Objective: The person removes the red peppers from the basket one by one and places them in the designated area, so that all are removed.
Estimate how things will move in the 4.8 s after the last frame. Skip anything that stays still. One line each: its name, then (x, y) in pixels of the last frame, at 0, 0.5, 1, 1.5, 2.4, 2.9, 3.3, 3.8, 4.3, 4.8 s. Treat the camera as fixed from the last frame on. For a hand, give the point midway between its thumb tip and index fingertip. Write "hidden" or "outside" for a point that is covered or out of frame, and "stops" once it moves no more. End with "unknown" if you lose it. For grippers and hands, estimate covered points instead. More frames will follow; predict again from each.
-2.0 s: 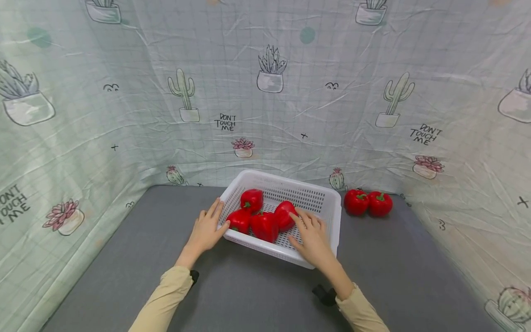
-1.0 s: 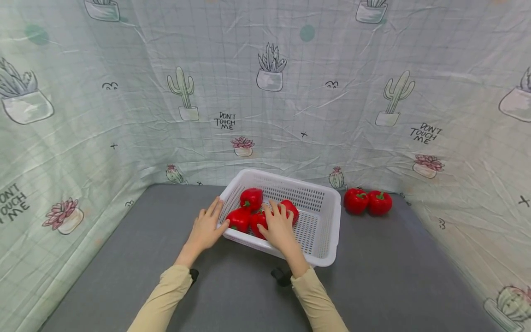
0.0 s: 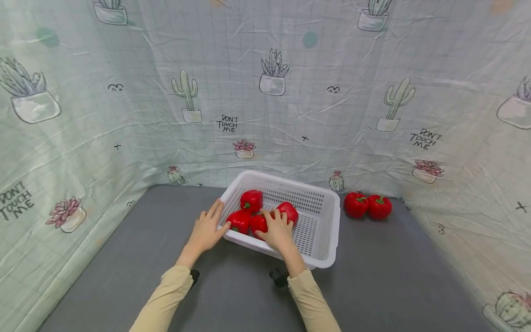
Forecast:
red bell pepper: (261, 225) (262, 224) (262, 224) (262, 222) (266, 219) (275, 223) (287, 228) (300, 231) (310, 232) (320, 229)
right hand: (257, 222) (257, 225) (258, 226) (257, 222) (257, 220) (268, 223) (276, 227) (291, 232) (302, 232) (314, 229)

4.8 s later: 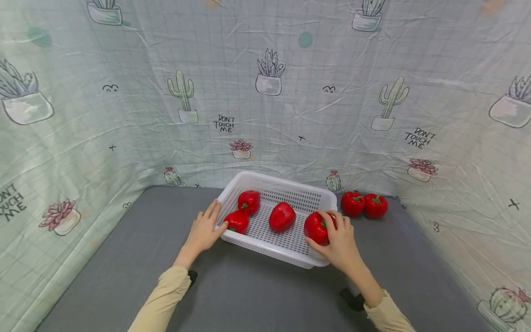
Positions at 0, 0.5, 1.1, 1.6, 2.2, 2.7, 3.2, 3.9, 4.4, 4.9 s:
red bell pepper: (318, 228) (340, 226) (355, 229) (365, 226) (372, 217) (370, 217) (365, 217) (360, 217) stops
right hand: (312, 228) (335, 225) (351, 229) (361, 226) (369, 216) (368, 217) (363, 216) (358, 217) stops

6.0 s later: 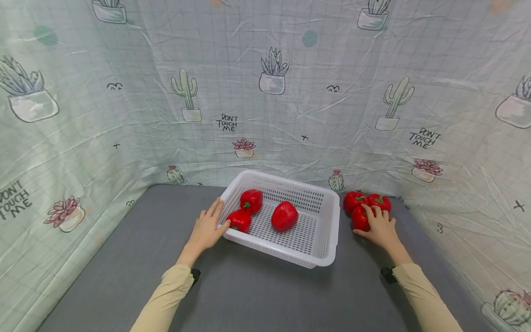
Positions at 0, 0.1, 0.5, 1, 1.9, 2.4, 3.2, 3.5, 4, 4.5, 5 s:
right hand: (359, 219) (359, 219) (359, 219) (358, 218) (340, 215) (317, 219) (299, 220) (297, 215) (290, 217) stops

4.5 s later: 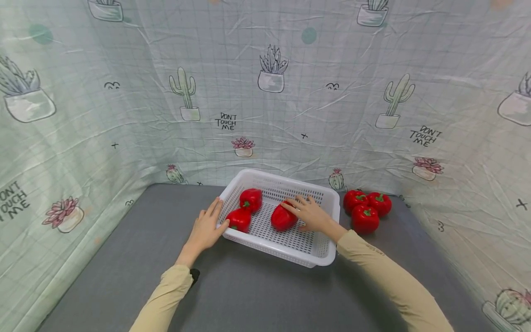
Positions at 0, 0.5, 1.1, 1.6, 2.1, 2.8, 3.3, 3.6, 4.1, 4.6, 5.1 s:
red bell pepper: (284, 217) (285, 220) (285, 219) (288, 214) (291, 214) (291, 213) (297, 211) (301, 213) (306, 216) (311, 218) (320, 220)
right hand: (289, 219) (288, 219) (287, 219) (287, 216) (286, 214) (287, 214) (291, 212) (296, 214) (302, 218) (306, 219) (315, 221)

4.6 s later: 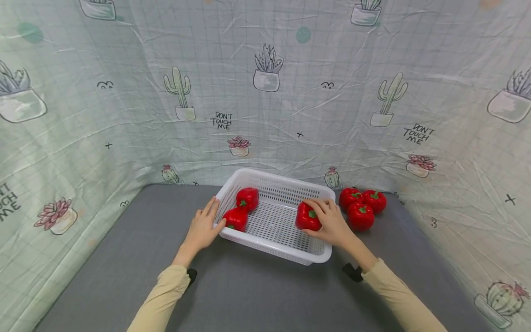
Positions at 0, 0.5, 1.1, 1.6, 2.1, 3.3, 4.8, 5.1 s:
red bell pepper: (308, 216) (316, 217) (330, 217) (347, 220) (361, 225) (386, 225) (385, 216) (384, 218)
right hand: (303, 217) (311, 219) (328, 218) (344, 220) (358, 225) (387, 221) (386, 211) (385, 211)

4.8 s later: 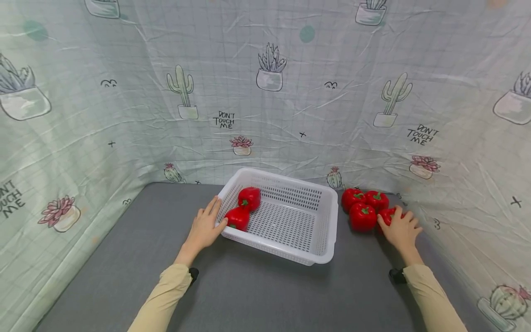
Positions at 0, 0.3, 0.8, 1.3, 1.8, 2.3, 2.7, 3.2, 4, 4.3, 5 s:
right hand: (389, 212) (388, 212) (387, 221) (387, 220) (384, 217) (383, 217) (385, 216) (381, 209) (343, 202) (328, 199) (291, 183)

